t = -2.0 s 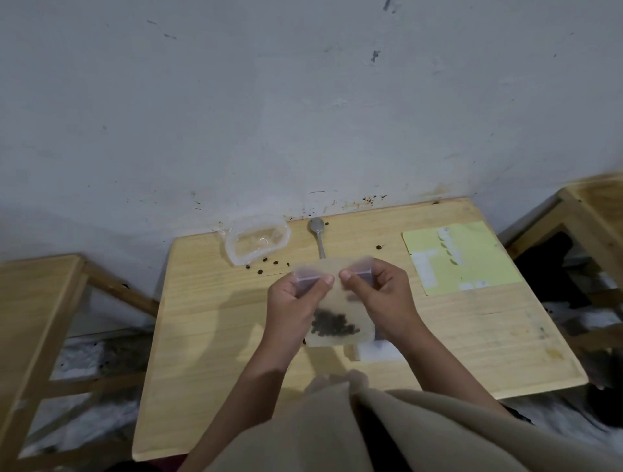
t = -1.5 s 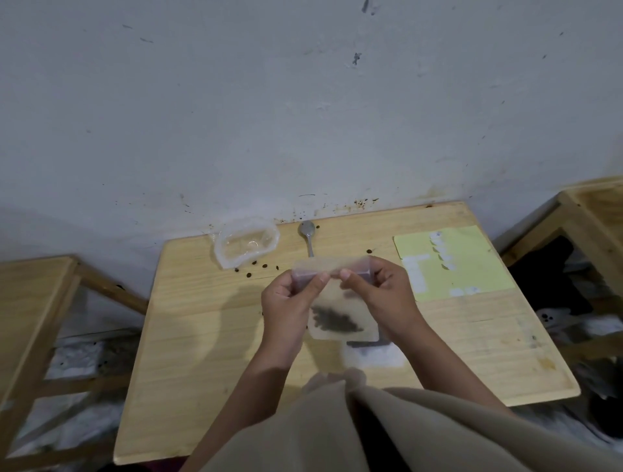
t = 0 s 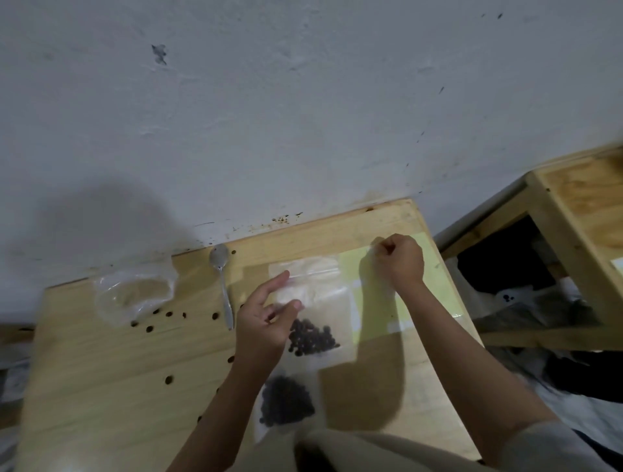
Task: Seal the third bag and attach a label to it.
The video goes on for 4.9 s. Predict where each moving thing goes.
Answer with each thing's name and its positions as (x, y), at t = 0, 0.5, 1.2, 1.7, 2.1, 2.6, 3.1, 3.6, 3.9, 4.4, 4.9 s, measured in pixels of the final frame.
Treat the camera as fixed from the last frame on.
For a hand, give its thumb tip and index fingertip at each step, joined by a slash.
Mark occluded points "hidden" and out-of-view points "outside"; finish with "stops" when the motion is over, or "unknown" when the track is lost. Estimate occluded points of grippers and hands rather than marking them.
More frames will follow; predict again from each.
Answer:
clear zip bag of beans: (311, 316) (308, 320) (192, 416) (41, 427) (47, 353) (68, 331) stops
clear zip bag of beans: (288, 394) (288, 394) (288, 394) (288, 394) (288, 394) (288, 394) (288, 394) (286, 377) (285, 373) (295, 343) (298, 330)
small white label: (379, 244) (312, 285) (187, 379) (16, 379) (38, 321) (63, 303) stops
small white label: (378, 269) (378, 269) (378, 269) (378, 269) (378, 269) (378, 269) (378, 269) (378, 269) (378, 269) (379, 265) (367, 257)
left hand: (298, 304)/(290, 275) (296, 310)/(285, 281) (171, 393)/(148, 388) outside (41, 393)/(27, 359) (59, 369)/(47, 346) (141, 383)/(140, 359) (265, 368)/(256, 346) (261, 357)/(257, 346) (274, 322)/(272, 301) (285, 313)/(280, 288)
right hand: (383, 248)/(381, 255) (311, 284)/(322, 289) (185, 386)/(219, 379) (29, 433)/(26, 407) (49, 381)/(54, 353) (68, 356)/(87, 325) (197, 374)/(205, 359) (306, 353)/(322, 342) (317, 338)/(322, 335) (392, 264)/(393, 258) (377, 255)/(377, 258)

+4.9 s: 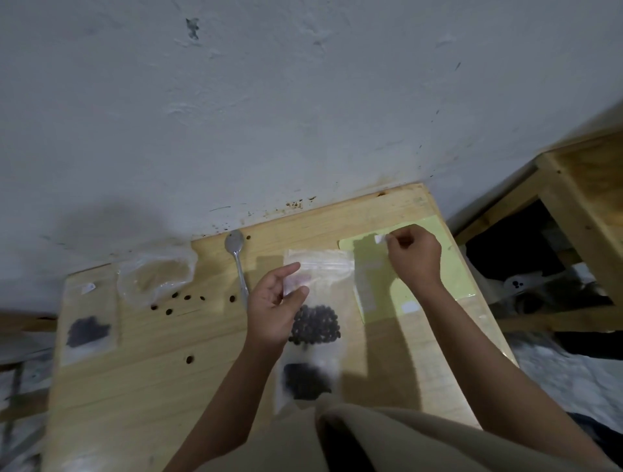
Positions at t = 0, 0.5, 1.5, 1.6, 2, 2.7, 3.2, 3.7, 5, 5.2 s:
clear zip bag of beans: (317, 308) (302, 333) (66, 413) (53, 393) (76, 331) (85, 315) stops
clear zip bag of beans: (308, 376) (308, 376) (308, 376) (308, 376) (308, 376) (308, 376) (298, 364) (308, 334) (292, 343) (257, 368)
small white label: (382, 238) (300, 295) (71, 359) (51, 344) (70, 302) (82, 289) stops
small white label: (394, 259) (394, 259) (394, 259) (394, 259) (394, 259) (394, 259) (394, 259) (394, 259) (303, 299) (249, 328)
left hand: (304, 292)/(299, 267) (294, 307)/(285, 282) (44, 410)/(15, 384) (28, 394)/outside (63, 347)/(53, 333) (102, 352)/(99, 337) (268, 374)/(265, 354) (290, 339)/(289, 317) (279, 332)/(278, 309) (242, 357)/(235, 330)
right hand: (391, 236)/(392, 239) (300, 293)/(313, 299) (75, 387)/(76, 365) (68, 396)/(73, 362) (87, 348)/(100, 314) (145, 359)/(149, 338) (319, 369)/(339, 357) (347, 322)/(352, 316) (306, 305)/(317, 313) (245, 336)/(260, 344)

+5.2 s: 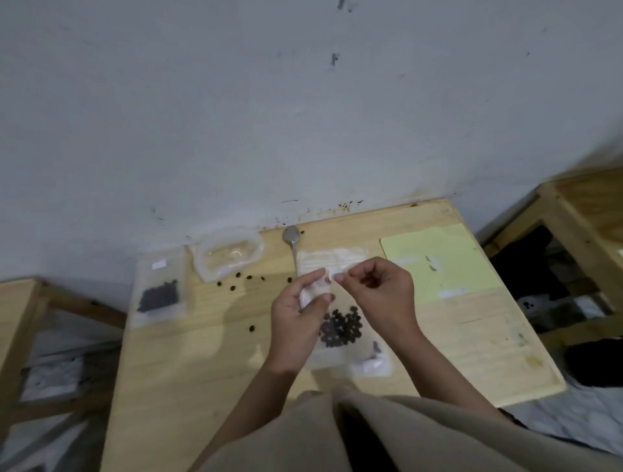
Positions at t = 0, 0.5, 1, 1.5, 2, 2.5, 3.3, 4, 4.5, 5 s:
clear zip bag of beans: (337, 309) (236, 342) (179, 320) (167, 290) (157, 285) stops
clear zip bag of beans: (368, 358) (368, 358) (368, 358) (368, 358) (368, 358) (368, 358) (376, 303) (395, 281) (397, 281) (376, 304)
small white label: (333, 275) (231, 309) (178, 282) (164, 267) (157, 263) stops
small white label: (432, 260) (432, 260) (432, 260) (432, 260) (432, 260) (432, 260) (432, 260) (437, 256) (413, 251) (369, 272)
left hand: (329, 295)/(327, 270) (220, 316)/(211, 304) (145, 323)/(135, 300) (147, 296)/(143, 285) (161, 300)/(149, 283) (306, 337)/(302, 316) (361, 300)/(346, 272) (377, 279)/(357, 249) (383, 278)/(359, 247) (356, 300)/(337, 260)
right hand: (336, 275)/(350, 279) (226, 307)/(251, 303) (173, 283)/(180, 275) (163, 303)/(177, 277) (182, 312)/(193, 293) (349, 328)/(366, 316) (394, 299)/(402, 284) (437, 257)/(435, 258) (419, 251)/(426, 253) (370, 268)/(389, 256)

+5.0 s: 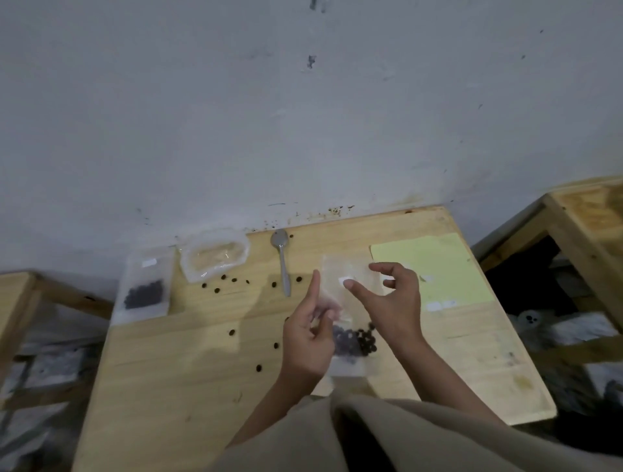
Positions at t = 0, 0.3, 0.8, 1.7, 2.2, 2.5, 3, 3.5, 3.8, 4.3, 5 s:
clear zip bag of beans: (350, 316) (290, 331) (163, 359) (142, 283) stops
clear zip bag of beans: (346, 368) (346, 368) (346, 368) (346, 368) (346, 368) (346, 368) (338, 334) (372, 301) (374, 294) (386, 287) (373, 289)
small white label: (347, 282) (288, 298) (163, 323) (141, 259) stops
small white label: (425, 277) (425, 277) (425, 277) (425, 277) (425, 277) (425, 277) (425, 277) (425, 277) (424, 278) (405, 258) (375, 264)
left hand: (330, 311)/(312, 269) (269, 326)/(240, 287) (139, 332)/(113, 307) (129, 305)/(123, 301) (169, 315)/(164, 301) (258, 345)/(256, 322) (335, 342)/(322, 326) (352, 308)/(344, 280) (358, 302)/(344, 272) (367, 296)/(361, 257) (348, 308)/(346, 267)
right hand: (346, 278)/(368, 266) (292, 296)/(319, 275) (164, 322)/(181, 303) (140, 293)/(150, 276) (214, 313)/(218, 300) (328, 330)/(342, 318) (364, 339)/(365, 334) (415, 290)/(415, 290) (435, 278)/(437, 277) (407, 257)/(418, 262) (382, 263)/(397, 265)

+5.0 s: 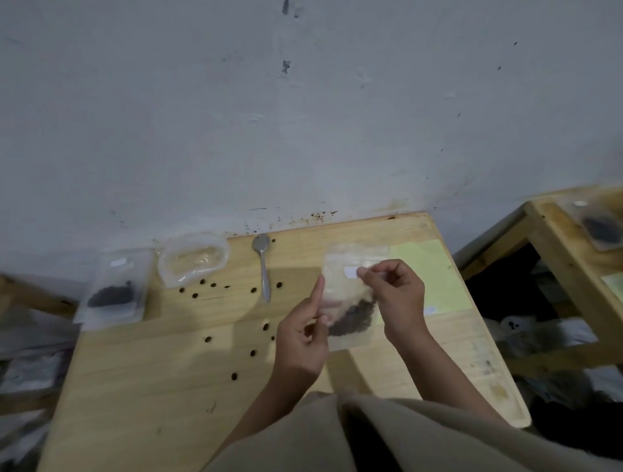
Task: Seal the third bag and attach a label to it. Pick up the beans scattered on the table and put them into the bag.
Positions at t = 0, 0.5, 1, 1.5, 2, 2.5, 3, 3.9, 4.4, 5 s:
clear zip bag of beans: (350, 297) (230, 330) (114, 314) (116, 286) stops
small white label: (352, 272) (229, 296) (111, 284) (115, 262) stops
left hand: (323, 316)/(321, 275) (197, 351)/(174, 311) (83, 345)/(68, 324) (97, 306)/(87, 293) (125, 370)/(115, 346) (145, 387)/(134, 359) stops
right hand: (359, 271)/(373, 274) (248, 323)/(262, 292) (123, 343)/(140, 310) (113, 298)/(133, 281) (159, 353)/(161, 336) (226, 389)/(237, 366) (230, 381)/(236, 376) (250, 369)/(241, 384) (258, 356)/(262, 353) (241, 362)/(235, 370)

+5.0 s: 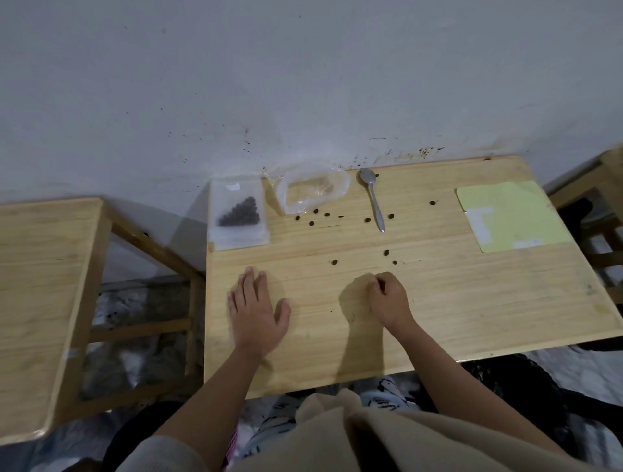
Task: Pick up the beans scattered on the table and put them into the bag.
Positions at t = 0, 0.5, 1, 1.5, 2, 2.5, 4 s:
left hand: (284, 299)/(262, 277) (284, 299)/(261, 277) (285, 300)/(262, 279) (312, 284)/(292, 257) stops
right hand: (376, 280)/(370, 286) (357, 259)/(347, 255) (338, 260)/(336, 254) (339, 235)/(339, 248) (310, 222)/(313, 223) (314, 223)/(319, 219) (338, 214)/(337, 219)

